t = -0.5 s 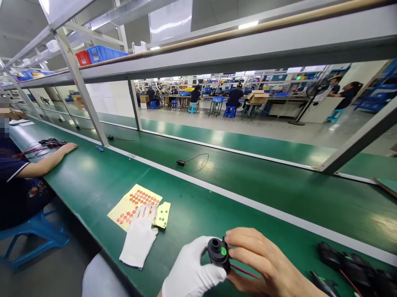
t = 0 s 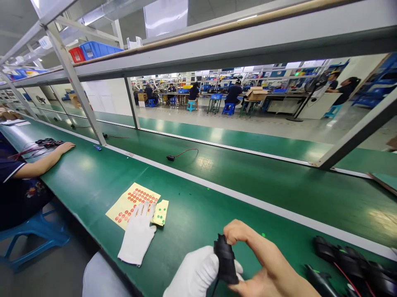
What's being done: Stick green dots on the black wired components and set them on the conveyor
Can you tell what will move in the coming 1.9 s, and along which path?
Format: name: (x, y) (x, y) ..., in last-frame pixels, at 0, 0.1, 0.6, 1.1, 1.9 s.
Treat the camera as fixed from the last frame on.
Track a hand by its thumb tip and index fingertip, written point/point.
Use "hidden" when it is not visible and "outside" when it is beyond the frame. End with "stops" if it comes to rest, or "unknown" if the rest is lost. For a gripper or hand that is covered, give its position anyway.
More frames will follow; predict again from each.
black wired component: (225, 259) (224, 255) (219, 249) (217, 257) (222, 256)
left hand: (222, 252)/(240, 270) (215, 246)/(241, 275) (204, 237)/(239, 273) (228, 268)/(219, 243) (235, 273)/(219, 254)
right hand: (234, 272)/(231, 250) (233, 271)/(228, 247) (228, 255)/(224, 246) (233, 282)/(227, 240) (248, 267)/(230, 254)

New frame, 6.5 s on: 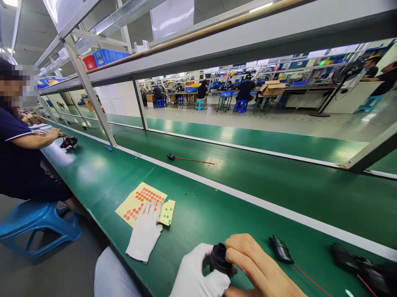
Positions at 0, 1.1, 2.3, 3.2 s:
black wired component: (221, 260) (218, 259) (215, 242) (229, 209)
left hand: (225, 269)/(226, 261) (230, 270)/(223, 251) (202, 237)/(232, 274) (207, 243)/(224, 251)

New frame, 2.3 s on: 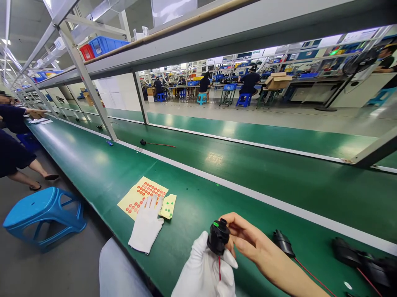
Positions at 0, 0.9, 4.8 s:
left hand: (204, 231)/(233, 266) (208, 237)/(225, 244) outside
right hand: (235, 237)/(219, 234) (238, 196)/(232, 195) unknown

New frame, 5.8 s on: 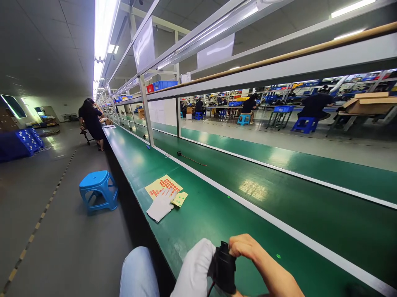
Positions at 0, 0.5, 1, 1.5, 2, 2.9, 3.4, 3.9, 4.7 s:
black wired component: (224, 267) (225, 261) (229, 261) (231, 261) (228, 264) (223, 247) (295, 172) (273, 172) (230, 171)
left hand: (220, 250)/(219, 257) (226, 256)/(240, 264) (229, 256)/(244, 264) (222, 248)/(250, 280) (225, 269)/(232, 245) (208, 242)/(237, 264) (219, 251)/(220, 243) unknown

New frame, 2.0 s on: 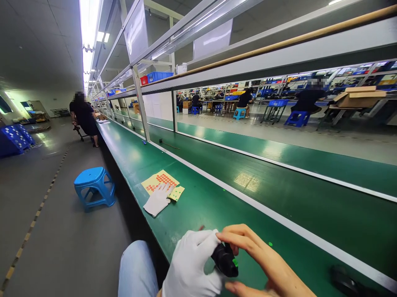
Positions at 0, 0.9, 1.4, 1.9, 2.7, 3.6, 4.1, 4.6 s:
black wired component: (225, 259) (220, 242) (291, 163) (269, 164) (227, 164) stops
black wired component: hidden hidden hidden hidden (285, 266) (242, 278) (235, 270) (238, 273)
green dot sticker: hidden hidden outside outside outside outside outside (322, 288)
left hand: (221, 260)/(228, 237) (204, 235)/(232, 254) (214, 241)/(215, 234) unknown
right hand: (230, 273)/(219, 241) (227, 251)/(210, 242) (289, 177)/(279, 165) unknown

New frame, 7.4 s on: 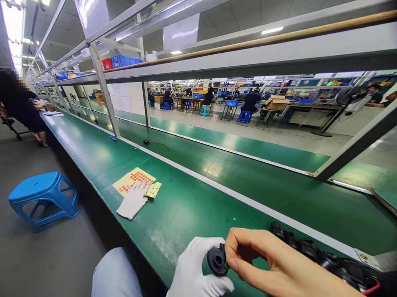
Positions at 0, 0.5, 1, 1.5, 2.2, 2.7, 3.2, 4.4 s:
black wired component: (218, 261) (219, 264) (223, 265) (226, 273) (230, 275) (227, 260) (226, 252) (231, 250)
green dot sticker: (226, 266) (228, 264) (230, 264) hidden hidden hidden hidden (232, 245)
left hand: (241, 288)/(225, 245) (241, 288)/(227, 246) (246, 287)/(228, 247) outside/(229, 255) outside/(234, 281) (214, 243)/(235, 254) (203, 233)/(235, 269) (221, 250)/(223, 255)
right hand: (224, 257)/(233, 269) (226, 263)/(233, 264) (232, 261)/(238, 273) (229, 271)/(229, 257) (238, 278)/(240, 292) (231, 271)/(221, 252) (224, 239)/(218, 247) (248, 240)/(225, 241)

